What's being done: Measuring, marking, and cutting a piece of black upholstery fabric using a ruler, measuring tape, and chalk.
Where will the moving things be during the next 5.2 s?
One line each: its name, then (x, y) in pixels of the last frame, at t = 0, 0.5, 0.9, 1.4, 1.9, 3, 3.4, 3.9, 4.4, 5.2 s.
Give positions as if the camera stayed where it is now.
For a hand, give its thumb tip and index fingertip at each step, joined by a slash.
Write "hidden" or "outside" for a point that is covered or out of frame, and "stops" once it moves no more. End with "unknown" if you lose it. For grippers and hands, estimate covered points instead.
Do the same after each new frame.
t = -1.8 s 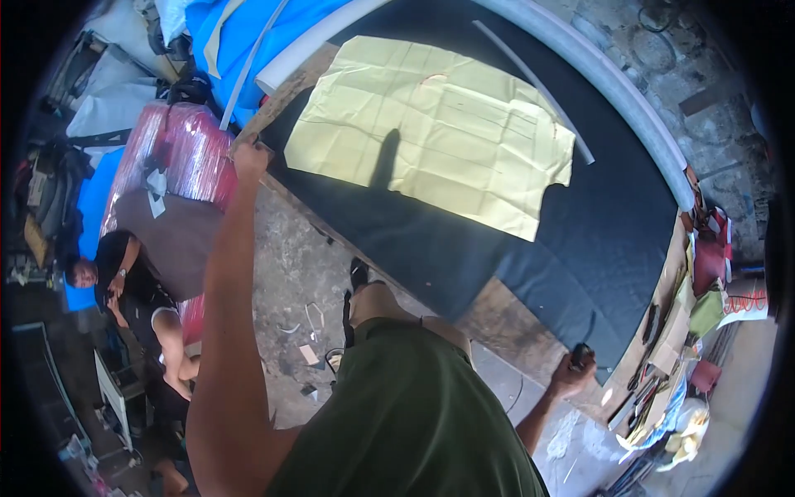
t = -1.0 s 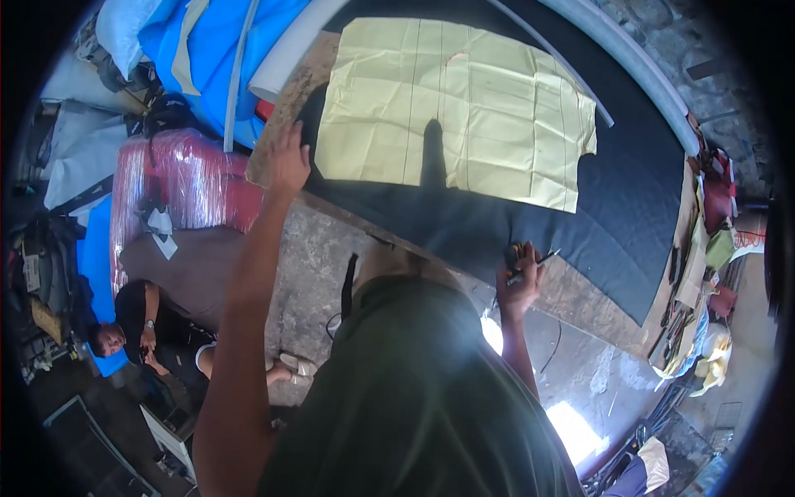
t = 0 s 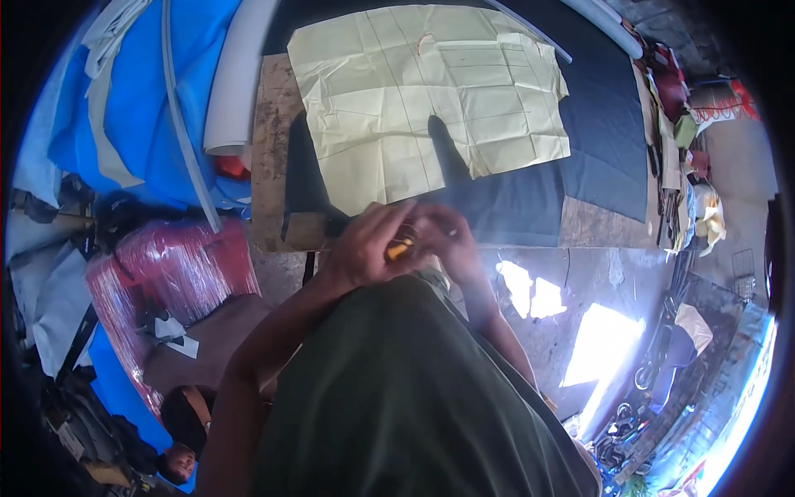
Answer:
yellow retractable tape measure: (399, 246) (337, 193) (363, 169) (356, 169) (359, 169) (361, 164) (356, 164) (523, 255) (589, 218) (598, 191)
dark marking pen: (450, 234) (436, 157) (436, 178) (441, 181) (442, 183) (438, 179) (437, 175) (551, 240) (600, 247) (635, 253)
left hand: (421, 255)/(419, 206) (281, 213)/(282, 215) (293, 188)/(322, 160) (287, 188)/(323, 162) (290, 192)/(326, 162) (293, 189)/(319, 158) (288, 187)/(311, 150) (481, 264)/(474, 261) (529, 219)/(523, 218) (567, 172)/(561, 171)
right hand: (424, 216)/(419, 219) (418, 168)/(425, 156) (398, 198)/(421, 169) (399, 204)/(423, 180) (402, 203)/(428, 169) (399, 201)/(421, 181) (406, 200)/(424, 178) (547, 249)/(540, 247) (630, 253)/(621, 247) (639, 255)/(636, 254)

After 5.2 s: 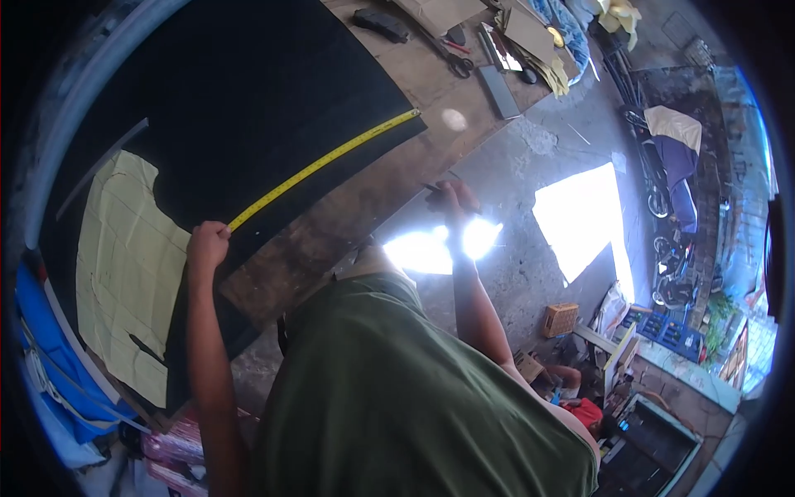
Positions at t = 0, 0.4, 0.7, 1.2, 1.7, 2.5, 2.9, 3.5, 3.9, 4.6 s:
yellow retractable tape measure: (313, 166) (307, 171) (308, 173) (311, 176) (311, 175) (301, 189) stops
dark marking pen: (435, 189) (460, 149) (440, 135) (437, 139) (431, 137) (444, 132) (445, 132) (362, 173) (354, 178) (346, 191)
left hand: (225, 232)/(225, 234) (217, 243)/(214, 243) (218, 244)/(216, 242) (219, 245)/(217, 242) (219, 245)/(216, 242) (213, 264)/(211, 261) (214, 261)/(211, 260) (218, 257)/(217, 261) stops
right hand: (445, 186)/(441, 187) (444, 146)/(444, 140) (420, 136)/(420, 131) (417, 138)/(417, 132) (415, 138)/(413, 132) (422, 133)/(425, 131) (421, 132)/(423, 132) (343, 181)/(343, 173) (335, 182)/(338, 179) (327, 195)/(329, 191)

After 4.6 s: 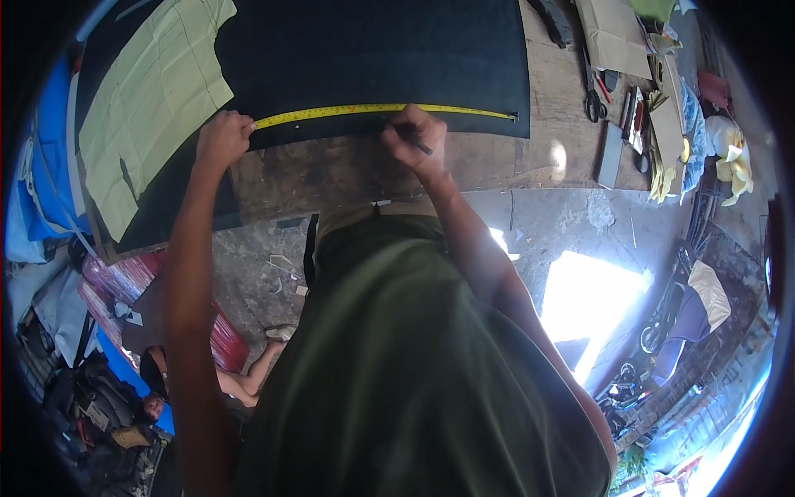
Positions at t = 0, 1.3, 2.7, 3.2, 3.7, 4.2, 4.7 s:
yellow retractable tape measure: (366, 108) outside outside outside outside outside outside
dark marking pen: (414, 142) (530, 119) outside outside outside stops
left hand: (246, 127)/(246, 127) (218, 35)/(217, 40) outside outside outside stops
right hand: (392, 133)/(396, 130) (526, 102)/(531, 85) outside outside outside stops

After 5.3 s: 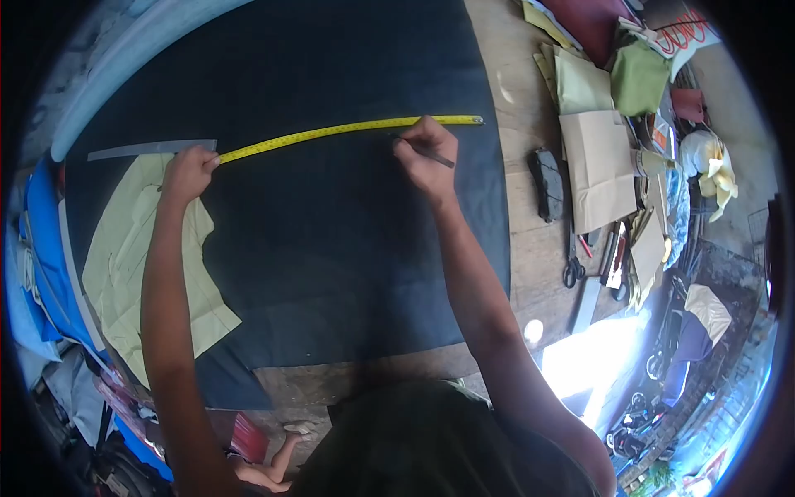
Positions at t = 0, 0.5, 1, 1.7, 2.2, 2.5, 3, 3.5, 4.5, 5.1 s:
yellow retractable tape measure: (338, 129) (336, 131) (336, 132) (337, 130) (339, 210) (241, 300) (163, 342) (145, 326) hidden (157, 339)
dark marking pen: (429, 154) (397, 150) (396, 153) (368, 162) (390, 300) (266, 351) (139, 326) (128, 306) hidden (133, 309)
left hand: (211, 164)/(210, 164) (211, 164)/(213, 164) (213, 163)/(213, 162) (214, 162)/(215, 162) (240, 322)/(244, 319) (288, 416)/(292, 414) (243, 428)/(248, 425) (206, 412)/(211, 412) unknown
right hand: (401, 145)/(405, 144) (376, 144)/(379, 142) (372, 146)/(376, 146) (350, 152)/(355, 152) (350, 297)/(345, 289) (250, 361)/(246, 356) (135, 328)/(130, 324) (125, 310)/(117, 296) unknown

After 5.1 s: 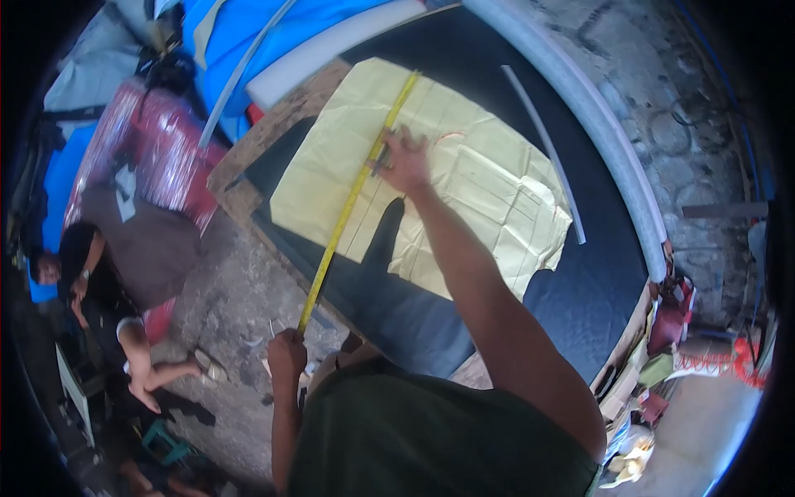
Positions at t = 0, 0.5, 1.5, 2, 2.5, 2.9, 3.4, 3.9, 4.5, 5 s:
yellow retractable tape measure: (350, 201) (352, 209) (354, 206) (357, 196) (358, 193) (358, 191) (358, 191) (357, 195) (359, 182) (388, 191)
dark marking pen: (380, 158) (388, 155) (393, 155) (391, 153) (392, 152) (392, 151) (391, 153) (392, 154) (383, 152) (471, 308)
left hand: (297, 337)/(299, 337) (301, 332)/(303, 335) (308, 312)/(306, 318) (313, 298)/(312, 305) (315, 288)/(314, 298) (313, 288)/(314, 297) (314, 290)/(312, 303) (316, 299)/(317, 309) (311, 293)/(316, 297) (330, 340)/(334, 343)
right hand: (371, 162)/(385, 135) (376, 160)/(391, 129) (376, 161)/(392, 128) (376, 160)/(392, 129) (375, 161)/(392, 129) (376, 160)/(392, 131) (376, 160)/(393, 128) (376, 161)/(393, 129) (372, 160)/(387, 134) (457, 311)/(487, 279)

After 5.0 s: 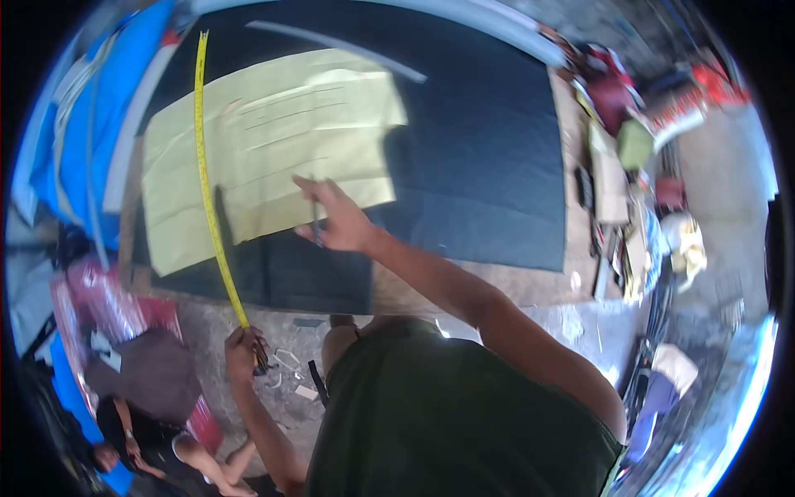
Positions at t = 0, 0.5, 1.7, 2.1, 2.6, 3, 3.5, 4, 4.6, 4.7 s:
yellow retractable tape measure: (206, 193) (470, 184) (495, 185) (489, 185) (485, 188) (480, 209) (471, 190) (471, 189) (480, 186) (496, 188)
dark marking pen: (316, 219) (517, 290) (499, 228) (500, 230) (500, 232) (519, 219) (547, 92) (513, 69) (546, 93) hidden
left hand: (256, 333)/(262, 334) (438, 288)/(442, 297) (480, 286)/(484, 298) (481, 299)/(476, 309) (480, 299)/(474, 307) (481, 301)/(478, 308) (479, 309)/(476, 316) (481, 310)/(477, 319) (482, 306)/(475, 315) (492, 305)/(486, 313)
right hand: (304, 231)/(306, 184) (511, 280)/(527, 262) (489, 242)/(494, 217) (490, 244)/(493, 217) (490, 243)/(493, 218) (507, 223)/(510, 207) (539, 85)/(534, 80) (506, 74)/(504, 76) (543, 99)/(540, 97) (568, 135)/(566, 131)

